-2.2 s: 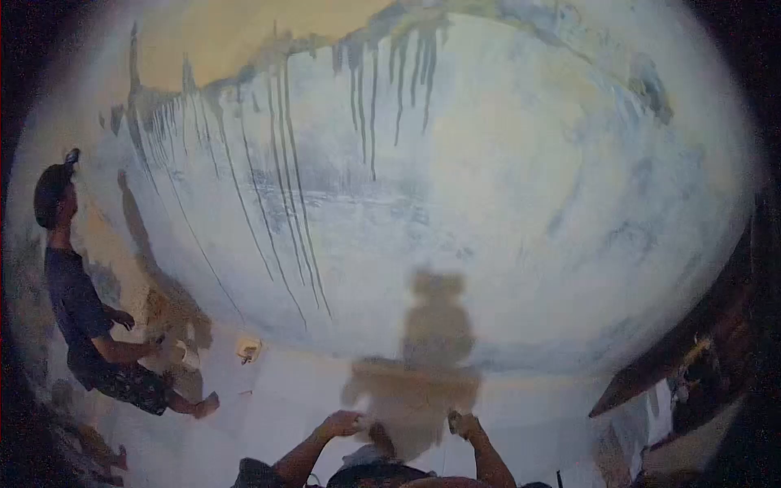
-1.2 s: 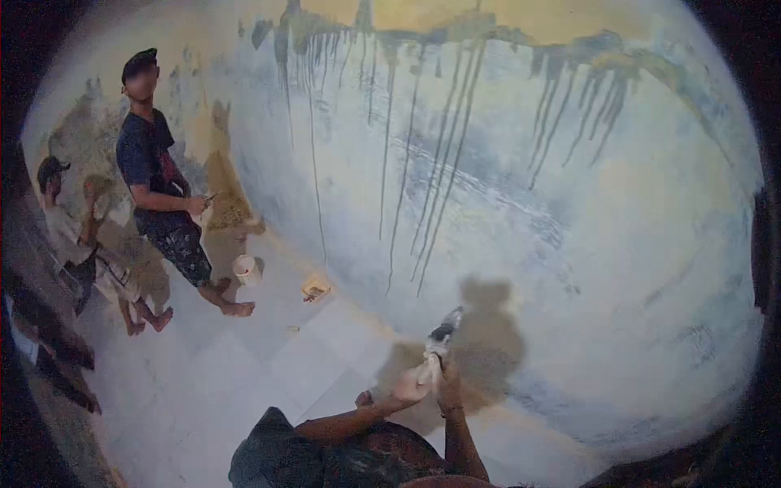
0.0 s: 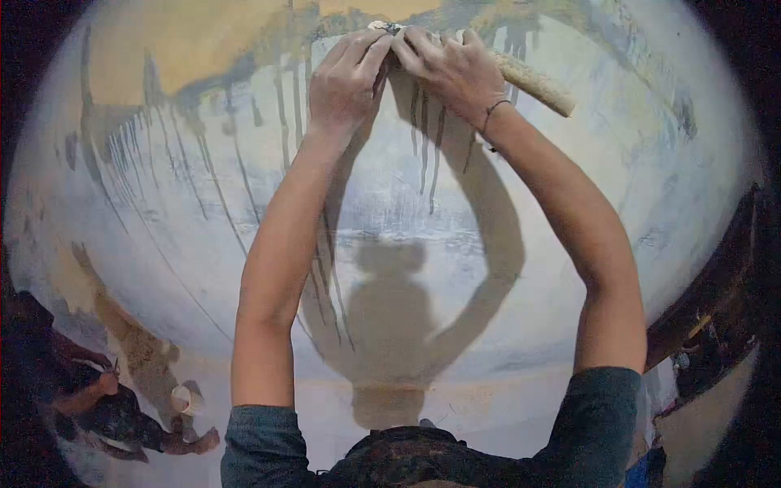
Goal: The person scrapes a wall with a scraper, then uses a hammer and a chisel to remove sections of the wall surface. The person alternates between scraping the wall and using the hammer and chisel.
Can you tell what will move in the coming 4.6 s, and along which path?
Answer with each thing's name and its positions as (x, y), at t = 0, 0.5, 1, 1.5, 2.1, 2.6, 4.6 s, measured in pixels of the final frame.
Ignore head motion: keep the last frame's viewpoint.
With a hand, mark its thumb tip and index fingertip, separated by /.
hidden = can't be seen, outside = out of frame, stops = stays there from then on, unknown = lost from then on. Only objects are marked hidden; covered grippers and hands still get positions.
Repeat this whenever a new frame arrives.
wooden-handled metal scraper: (482, 59) (486, 45) (491, 43) (487, 55) (494, 45) (503, 31) (476, 367)
left hand: (382, 58)/(390, 34) (387, 41)/(392, 34) (379, 21)/(389, 9) (387, 36)/(389, 26) (390, 21)/(396, 10) outside (391, 372)/(393, 357)
right hand: (422, 56)/(409, 37) (429, 44)/(417, 28) (422, 24)/(421, 18) (421, 35)/(424, 35) (427, 21)/(430, 21) (438, 2)/(440, 1) (456, 354)/(456, 346)

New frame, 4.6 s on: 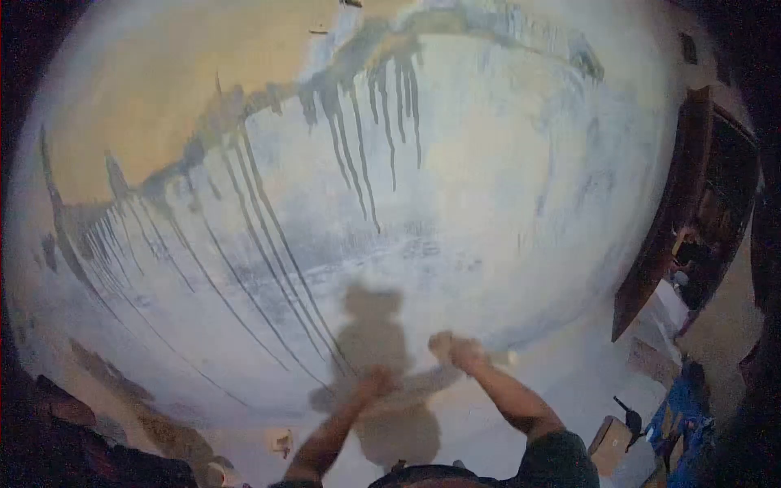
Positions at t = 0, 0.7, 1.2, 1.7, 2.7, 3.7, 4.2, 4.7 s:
wooden-handled metal scraper: (470, 354) (467, 225) (441, 71) (437, 41) (451, 45) (435, 12) (461, 38) (465, 17)
left hand: (397, 385)/(395, 371) (380, 242)/(380, 227) (358, 54)/(373, 41) (352, 38)/(360, 27) (372, 45)/(378, 36) (366, 7)/outside (379, 27)/(394, 15) (387, 8)/outside
right hand: (447, 348)/(446, 341) (405, 236)/(393, 224) (392, 61)/(388, 53) (380, 40)/(379, 34) (400, 47)/(401, 42) (376, 3)/outside (406, 41)/(410, 27) (412, 6)/outside

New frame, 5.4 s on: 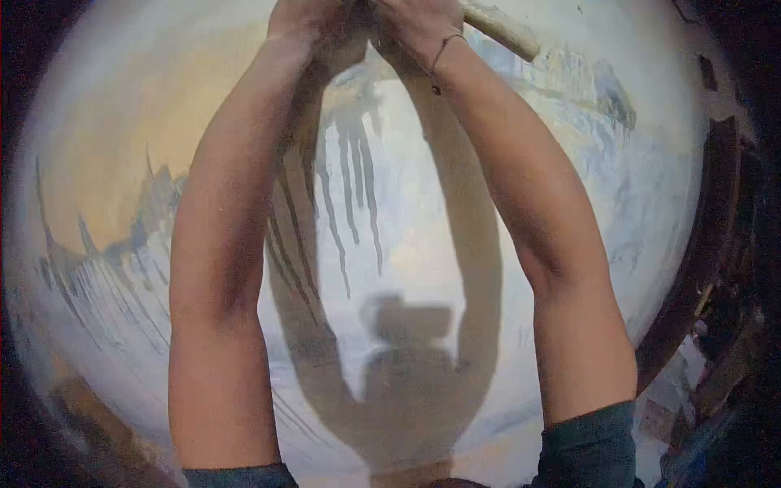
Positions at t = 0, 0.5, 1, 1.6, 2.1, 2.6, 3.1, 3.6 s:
wooden-handled metal scraper: (461, 11) (479, 353) (461, 453) outside outside outside outside (265, 298)
left hand: (356, 19)/(358, 6) (410, 375)/(418, 367) outside outside outside outside outside (262, 349)/(238, 319)
right hand: (380, 9)/outside (452, 354)/(450, 331) outside outside outside outside outside (263, 231)/(265, 189)

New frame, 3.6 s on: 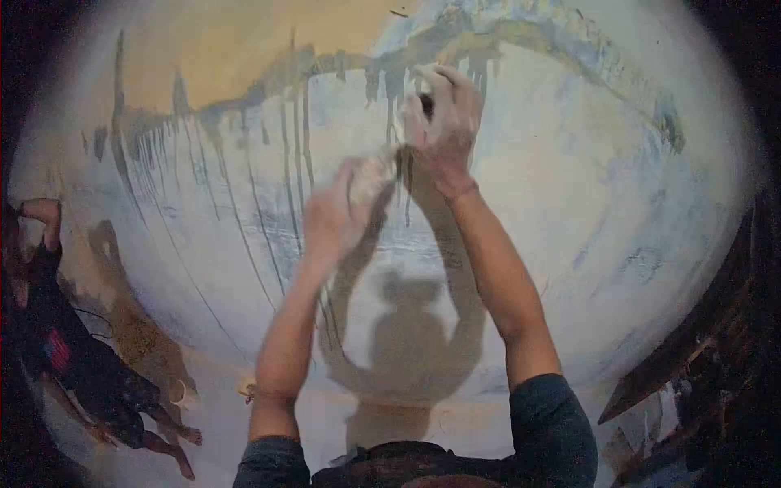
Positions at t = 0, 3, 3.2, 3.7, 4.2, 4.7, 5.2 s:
wooden-handled metal scraper: (398, 146) (324, 82) (316, 86) (327, 53) (329, 64) (336, 50) (359, 33)
left hand: (373, 189)/(354, 166) (303, 87)/(289, 75) (296, 92)/(291, 75) (307, 58)/(285, 49) (309, 64)/(290, 57) (318, 55)/(300, 47) (333, 37)/(311, 31)
right hand: (418, 100)/(434, 74) (338, 61)/(359, 75) (325, 71)/(352, 84) (352, 28)/(373, 49) (346, 44)/(371, 61) (366, 23)/(384, 54) (390, 8)/(397, 40)

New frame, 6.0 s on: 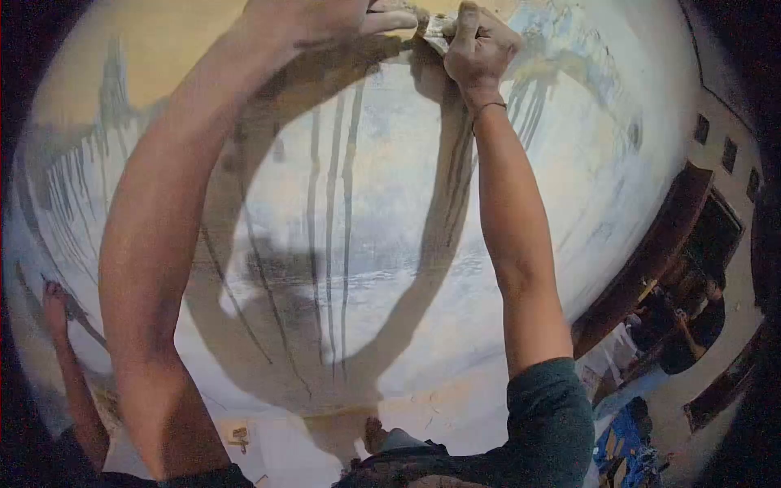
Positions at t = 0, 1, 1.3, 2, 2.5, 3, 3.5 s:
wooden-handled metal scraper: (420, 21) (393, 458) outside (468, 244) (487, 115) (492, 81) (499, 66)
left hand: (397, 23)/(344, 6) (366, 459)/(353, 449) outside (324, 448)/(319, 441) (380, 116)/(395, 71) (382, 71)/(396, 50) (395, 52)/(409, 36)
right hand: (463, 2)/(455, 30) (420, 455)/(401, 454) outside (446, 233)/(467, 216) (424, 117)/(428, 66) (420, 79)/(403, 57) (430, 57)/(419, 40)

